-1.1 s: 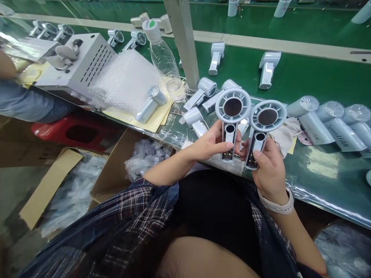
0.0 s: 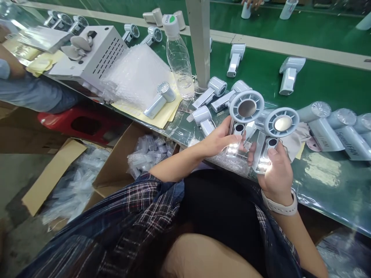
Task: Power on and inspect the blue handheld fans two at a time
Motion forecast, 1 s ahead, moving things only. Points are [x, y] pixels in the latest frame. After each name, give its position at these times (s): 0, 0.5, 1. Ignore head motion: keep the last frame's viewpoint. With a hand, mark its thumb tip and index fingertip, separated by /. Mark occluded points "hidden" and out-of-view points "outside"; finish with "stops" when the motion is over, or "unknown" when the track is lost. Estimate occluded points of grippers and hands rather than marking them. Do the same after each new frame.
light blue handheld fan: [242, 120] [247, 124] [250, 126]
light blue handheld fan: [275, 136] [279, 138] [281, 141]
left hand: [246, 137]/[241, 126] [242, 122]/[237, 124] [251, 149]/[249, 130]
right hand: [266, 146]/[261, 143] [295, 138]/[264, 138] [289, 142]/[270, 134]

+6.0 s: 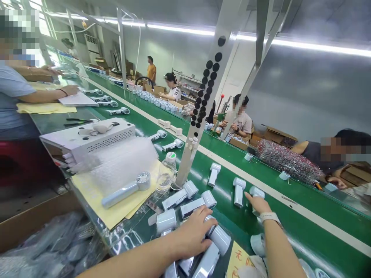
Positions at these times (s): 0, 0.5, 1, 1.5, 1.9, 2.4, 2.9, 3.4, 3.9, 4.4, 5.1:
light blue handheld fan: [212, 251] [208, 261] hidden hidden hidden hidden hidden hidden hidden hidden hidden
light blue handheld fan: [239, 191] [223, 204] [225, 234] [212, 225] [213, 230] [212, 231] [214, 241] [216, 240] [217, 242] [217, 242] [203, 239]
light blue handheld fan: hidden [236, 198] [239, 235] [222, 227] [222, 231] [222, 231] [224, 238] [224, 239] [226, 241] [226, 241] [217, 232]
left hand: [209, 248]/[218, 225] [214, 225]/[222, 207] [213, 216]/[227, 224] [202, 201]/[219, 211] [206, 206]/[217, 220] [206, 213]/[215, 226] [210, 219]/[216, 234] [210, 220]/[217, 235] [210, 222]/[217, 239] [210, 222]/[217, 238] [188, 223]/[208, 234]

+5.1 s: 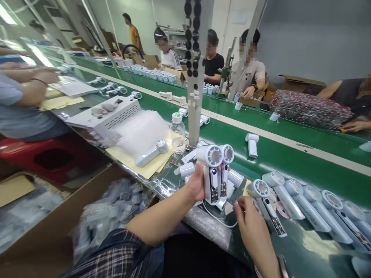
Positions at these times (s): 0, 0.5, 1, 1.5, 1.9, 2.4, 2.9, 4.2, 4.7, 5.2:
light blue handheld fan: [212, 170] [218, 171] [215, 171] [210, 170] [212, 177] [214, 180] [235, 209] [228, 182] stops
light blue handheld fan: [225, 168] [235, 168] [230, 166] [228, 167] [229, 169] [230, 170] [261, 191] [259, 199] stops
white charging cable: [223, 224] [216, 218] [214, 217] [213, 215] [213, 218] hidden hidden [234, 218] stops
left hand: [198, 162]/[218, 171] [203, 161]/[225, 176] [200, 164]/[223, 178] [194, 159]/[217, 176] [193, 169]/[219, 183] [195, 172]/[220, 185] [228, 210]/[231, 198] [235, 201]/[231, 192] [233, 197]/[229, 189] [233, 196]/[229, 187]
right hand: [236, 202]/[234, 206] [221, 208]/[220, 220] [222, 205]/[218, 215] [226, 203]/[222, 215] [229, 203]/[224, 219] [229, 201]/[222, 213] [238, 214]/[242, 198] [253, 207]/[250, 197] [248, 205]/[249, 197] [250, 206]/[248, 199]

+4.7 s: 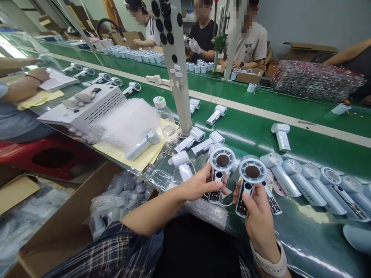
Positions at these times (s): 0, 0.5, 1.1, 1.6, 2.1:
light blue handheld fan: [220, 171] [220, 170] [226, 175] [223, 183] [228, 183]
light blue handheld fan: [249, 183] [252, 184] [250, 187] [248, 192] [255, 194]
left hand: [225, 184]/[223, 175] [226, 183]/[223, 172] [219, 174]/[218, 169] [230, 195]/[232, 187] [225, 189]/[229, 173]
right hand: [243, 188]/[244, 180] [244, 189]/[243, 182] [255, 187]/[243, 185] [256, 181]/[239, 190] [264, 185]/[256, 174]

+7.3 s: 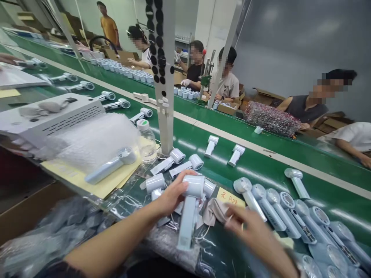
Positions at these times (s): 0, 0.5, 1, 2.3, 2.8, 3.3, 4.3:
light blue handheld fan: [190, 207] [177, 197] [188, 191] [153, 201] [153, 204] [153, 204] hidden
light blue handheld fan: [237, 154] [237, 154] hidden [189, 187] stops
bubble wrap bag: hidden hidden hidden hidden [90, 142] [72, 143] [132, 178]
left hand: [189, 183]/[194, 178] [178, 165]/[183, 169] [175, 173]/[180, 168] [125, 196]/[141, 174] [119, 164]/[114, 154] [58, 150]/[48, 151] [154, 190]/[159, 177]
right hand: [229, 219]/[224, 201] [288, 170]/[286, 171] unknown

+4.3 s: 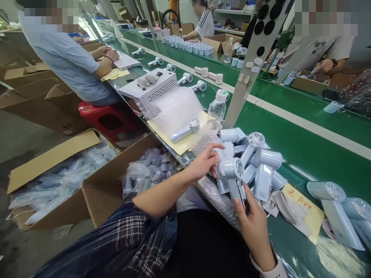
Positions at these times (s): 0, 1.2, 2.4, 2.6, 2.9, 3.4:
light blue handheld fan: [265, 171] [265, 171] [265, 171] [265, 171] [273, 174] [262, 162]
light blue handheld fan: [252, 148] [252, 148] [252, 148] [251, 143] [251, 136] [280, 149]
light blue handheld fan: [234, 181] [217, 177] hidden hidden hidden hidden
bubble wrap bag: [206, 143] [176, 152] hidden hidden hidden hidden
left hand: [222, 159]/[223, 149] [214, 169]/[230, 160] [221, 146]/[223, 138] [250, 156]/[243, 142] [248, 146]/[247, 136] [267, 172]/[265, 160]
right hand: [235, 197]/[238, 183] [221, 196]/[220, 179] unknown

